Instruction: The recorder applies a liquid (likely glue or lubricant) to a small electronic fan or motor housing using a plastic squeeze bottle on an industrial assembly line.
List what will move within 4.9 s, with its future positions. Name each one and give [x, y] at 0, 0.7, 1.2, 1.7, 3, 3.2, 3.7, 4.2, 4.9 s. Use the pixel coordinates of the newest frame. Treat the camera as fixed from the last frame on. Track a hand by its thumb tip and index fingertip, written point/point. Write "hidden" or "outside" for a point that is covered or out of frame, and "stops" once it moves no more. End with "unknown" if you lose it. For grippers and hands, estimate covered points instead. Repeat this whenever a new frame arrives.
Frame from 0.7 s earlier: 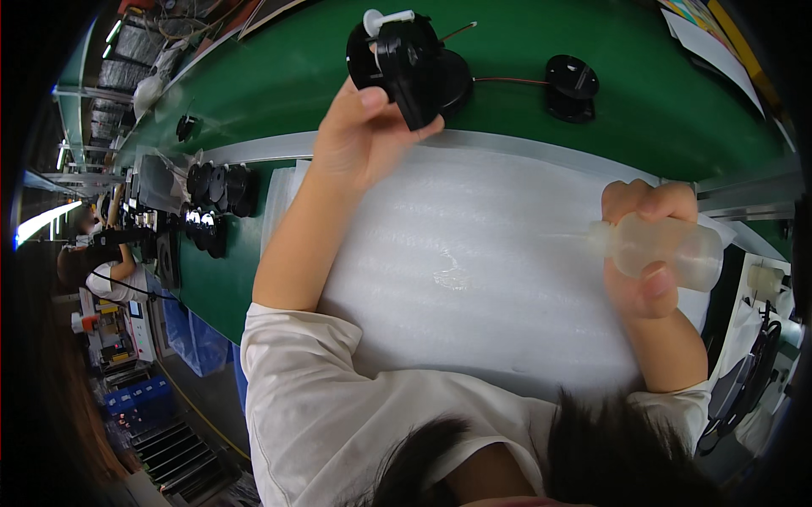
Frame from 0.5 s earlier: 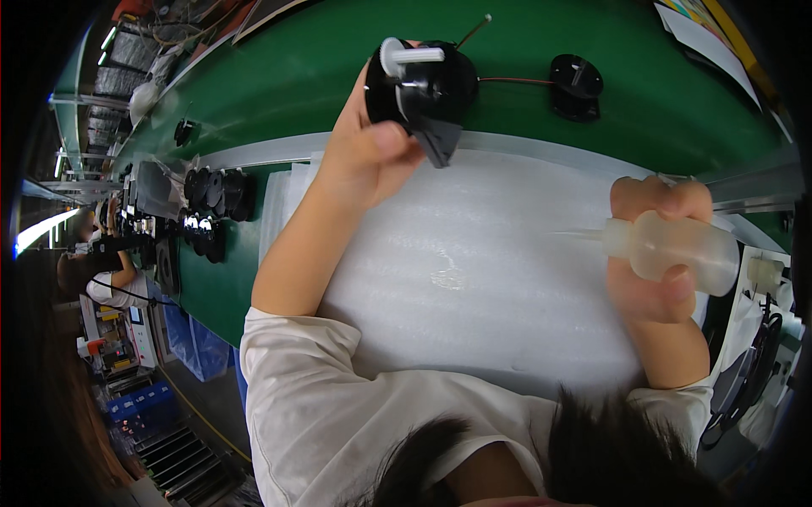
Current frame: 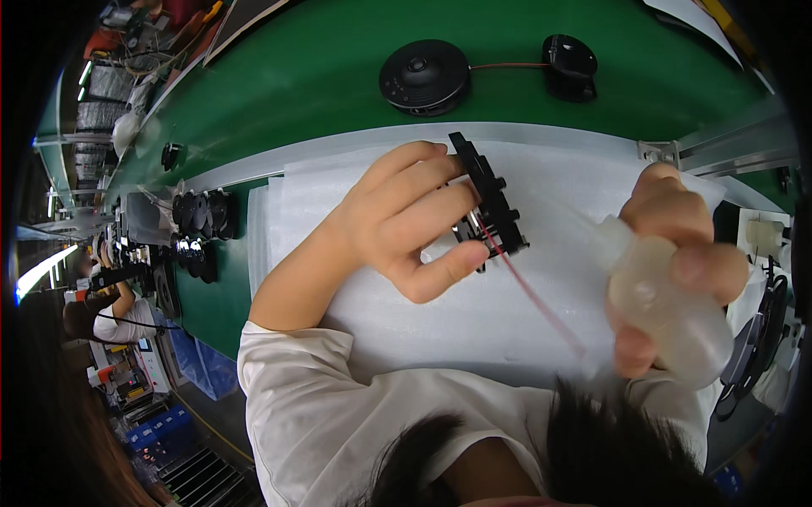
black motor housing with red wire: [482, 203] [495, 221] [487, 210] [479, 198] [456, 171] [451, 167] [440, 156] [358, 69] [391, 83]
translucent plastic squeeze bottle: [662, 304] [601, 347] [597, 358] [587, 354] [580, 338] [580, 340] [583, 340] [579, 142] [581, 137]
black motor housing with red wire: [170, 156] [170, 156] [170, 156] [170, 156] [170, 156] [170, 156] [170, 156] [170, 156] [229, 110]
left hand: [467, 245]/[471, 202] [469, 242]/[494, 284] [466, 229]/[484, 254] [486, 222]/[452, 177] [482, 233]/[440, 152] [479, 221]/[444, 142] [468, 204]/[438, 138] [376, 83]/[332, 64] [245, 101]/[214, 115]
right hand: [615, 368]/[683, 258] [539, 374]/[612, 335] [545, 376]/[600, 345] [542, 370]/[592, 358] [539, 352]/[584, 336] [540, 352]/[584, 338] [534, 351]/[584, 330] [594, 115]/[558, 140] [599, 103]/[561, 122]

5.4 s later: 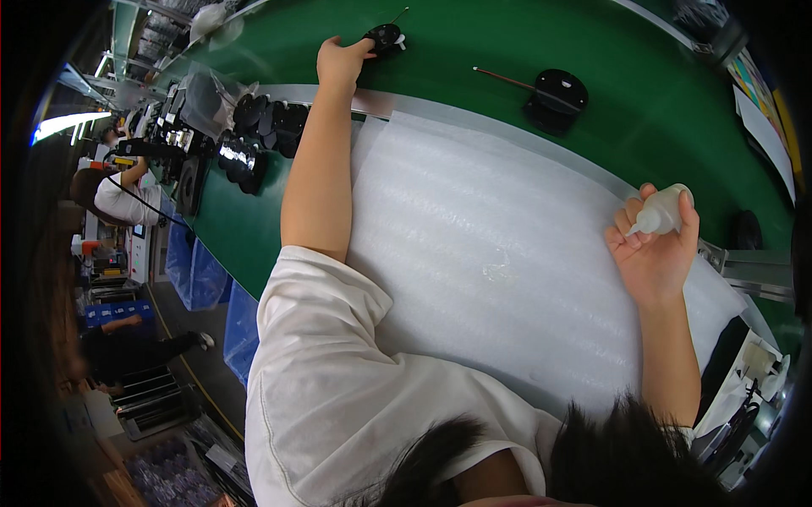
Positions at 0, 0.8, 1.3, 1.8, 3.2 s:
black motor housing with red wire: [383, 41] [418, 27] [253, 169] [264, 179] [273, 176]
left hand: [367, 46]/[337, 38] [443, 48]/[403, 13] [282, 177]/[235, 181] [283, 177]/[251, 184] [293, 182]/[256, 177]

